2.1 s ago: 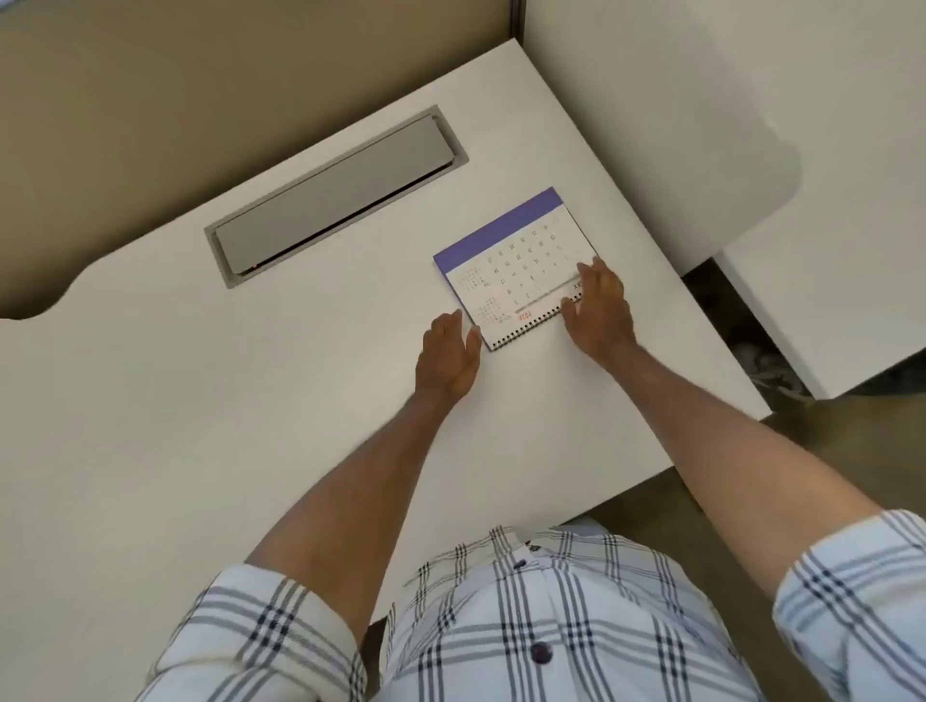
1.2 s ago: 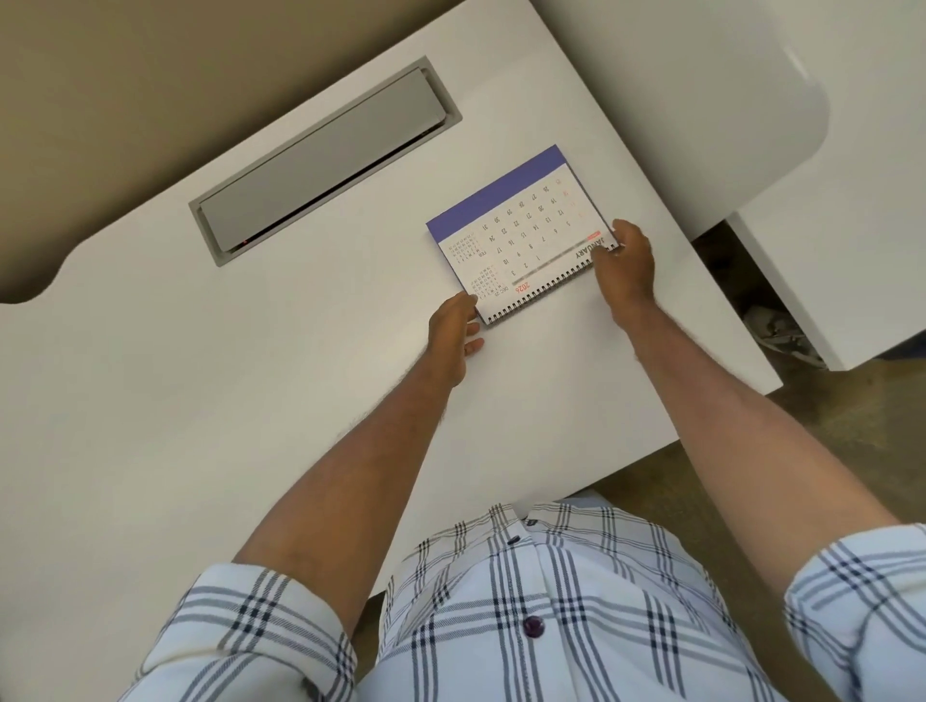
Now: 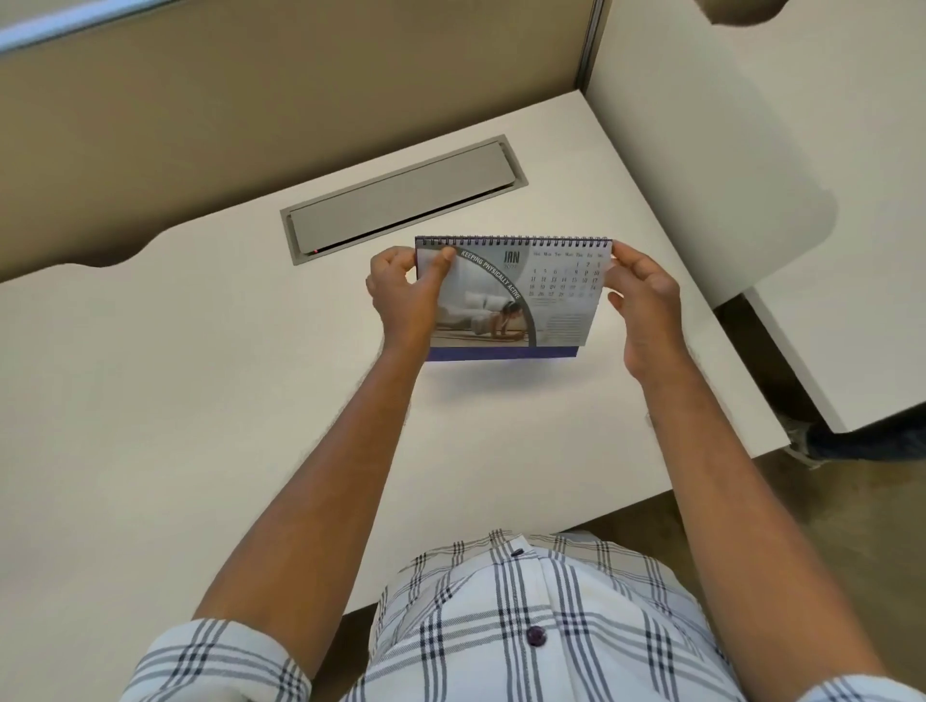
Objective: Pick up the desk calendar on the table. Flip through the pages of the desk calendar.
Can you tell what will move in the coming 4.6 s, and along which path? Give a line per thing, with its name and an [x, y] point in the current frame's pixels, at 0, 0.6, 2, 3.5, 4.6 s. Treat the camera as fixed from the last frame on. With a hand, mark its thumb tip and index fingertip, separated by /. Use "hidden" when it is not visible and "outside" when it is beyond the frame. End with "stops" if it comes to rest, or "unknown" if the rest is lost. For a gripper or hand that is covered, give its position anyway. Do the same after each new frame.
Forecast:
spiral-bound desk calendar: [506, 297] [402, 323] [276, 390] [310, 429] [301, 435]
left hand: [443, 248]/[435, 261] [289, 297]/[310, 299] [169, 377]/[190, 372] [222, 392]/[250, 404] [217, 404]/[222, 431]
right hand: [604, 270]/[603, 245] [464, 361]/[488, 319] [353, 389]/[368, 397] [358, 432]/[370, 403] [367, 442]/[382, 436]

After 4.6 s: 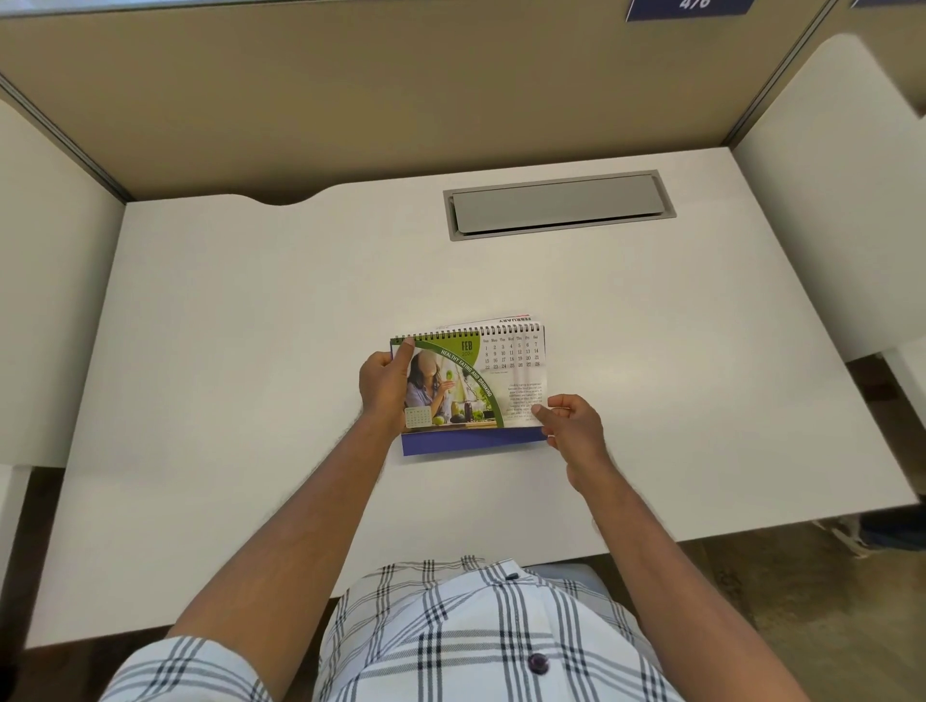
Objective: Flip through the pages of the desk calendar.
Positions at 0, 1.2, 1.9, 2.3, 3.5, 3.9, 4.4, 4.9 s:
left hand: [408, 340]/[404, 367] [393, 343]/[409, 348] [412, 339]/[413, 346] [416, 334]/[398, 331] [415, 352]/[419, 348] stops
right hand: [537, 407]/[548, 406] [550, 316]/[561, 305] [519, 338]/[526, 312] [511, 355]/[510, 345] [526, 431]/[549, 400] [543, 407]/[556, 402] [559, 394]/[562, 406] [572, 326]/[557, 323]

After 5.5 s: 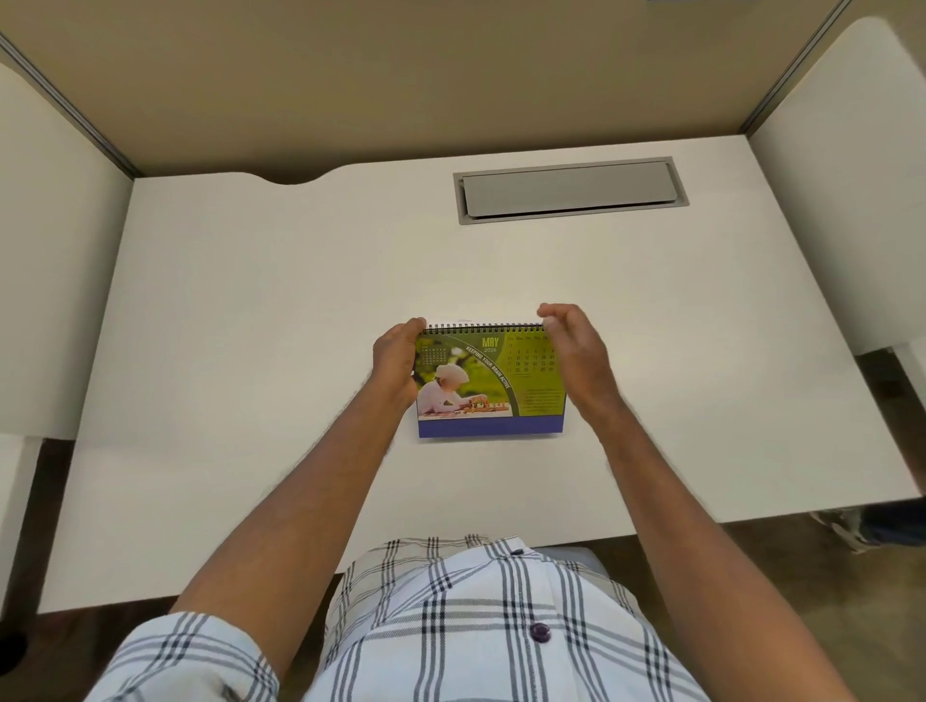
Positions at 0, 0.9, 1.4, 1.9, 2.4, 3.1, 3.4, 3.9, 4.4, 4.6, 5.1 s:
left hand: [425, 324]/[425, 333] [432, 318]/[426, 318] [434, 329]/[435, 327] [436, 342]/[438, 334] [434, 342]/[436, 335] [430, 338]/[433, 332] [428, 335]/[434, 331] [423, 334]/[436, 335] [432, 331]/[430, 343] [430, 334]/[425, 346] [431, 323]/[436, 342]
right hand: [550, 319]/[537, 315] [496, 346]/[492, 338] [528, 341]/[546, 347] [552, 351]/[570, 332] [536, 434]/[563, 408] [563, 410]/[570, 412] [574, 403]/[575, 408] [588, 296]/[577, 304] [526, 354]/[524, 335] [531, 355]/[521, 338] [527, 351]/[518, 341]

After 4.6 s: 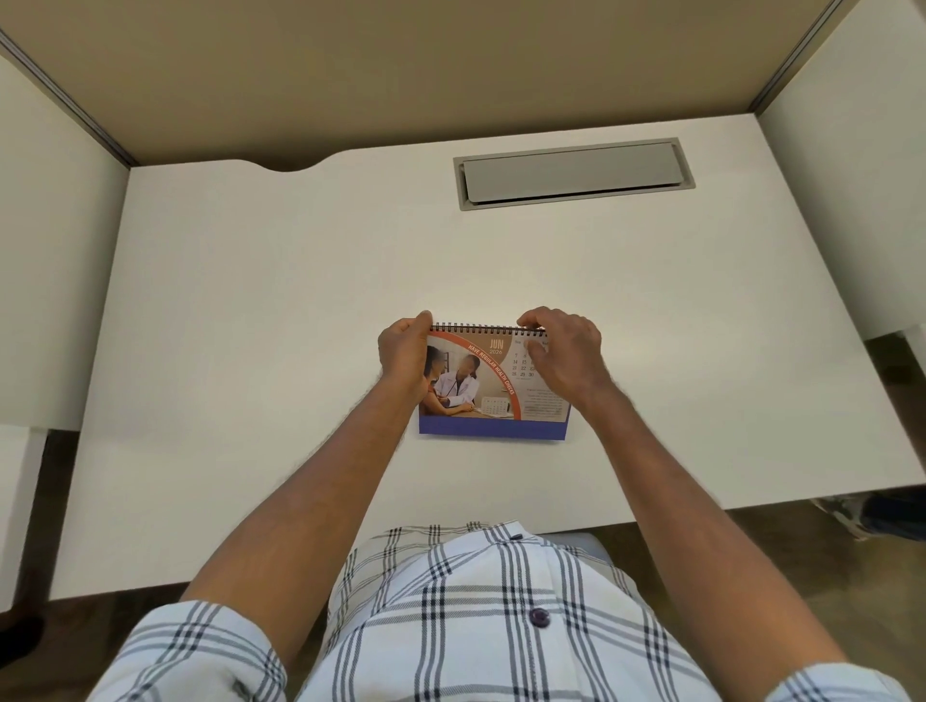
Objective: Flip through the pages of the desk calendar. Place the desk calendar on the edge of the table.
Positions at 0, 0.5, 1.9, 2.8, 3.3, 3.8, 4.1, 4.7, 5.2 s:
spiral-bound desk calendar: [495, 382] [494, 382] [501, 388] [499, 385] [501, 386] [503, 395] [500, 398] [397, 322] [206, 199]
left hand: [431, 323]/[426, 334] [431, 311]/[437, 330] [443, 330]/[441, 338] [440, 325]/[439, 336] [443, 327]/[442, 334] [441, 338]/[439, 344] [431, 344]/[427, 351] [296, 284]/[291, 280] [88, 170]/[82, 167]
right hand: [532, 343]/[523, 325] [528, 339]/[519, 329] [546, 338]/[561, 345] [560, 415]/[565, 413] [565, 431]/[562, 427] [557, 431]/[557, 419] [556, 426]/[556, 414] [457, 322]/[449, 315] [282, 201]/[283, 194]

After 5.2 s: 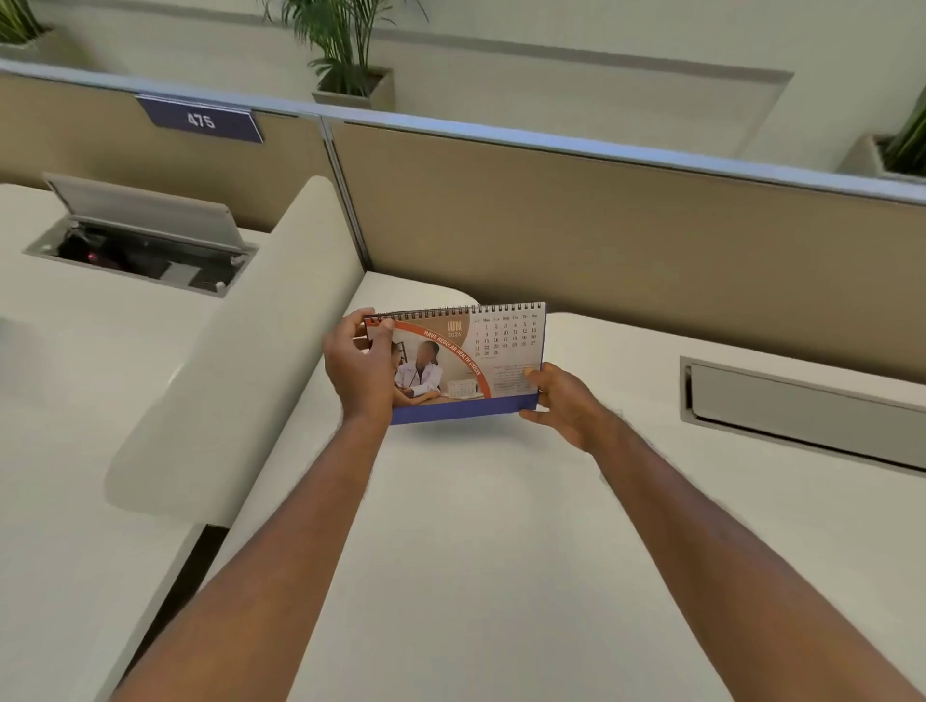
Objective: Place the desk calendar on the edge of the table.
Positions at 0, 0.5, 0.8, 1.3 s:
spiral-bound desk calendar: [457, 363] [416, 304] stops
left hand: [377, 320]/[370, 312] [347, 281]/[338, 268] [344, 294]/[339, 277] [346, 296]/[335, 275]
right hand: [523, 380]/[520, 368] [474, 318]/[467, 306] [470, 320]/[466, 307] [467, 321]/[467, 309]

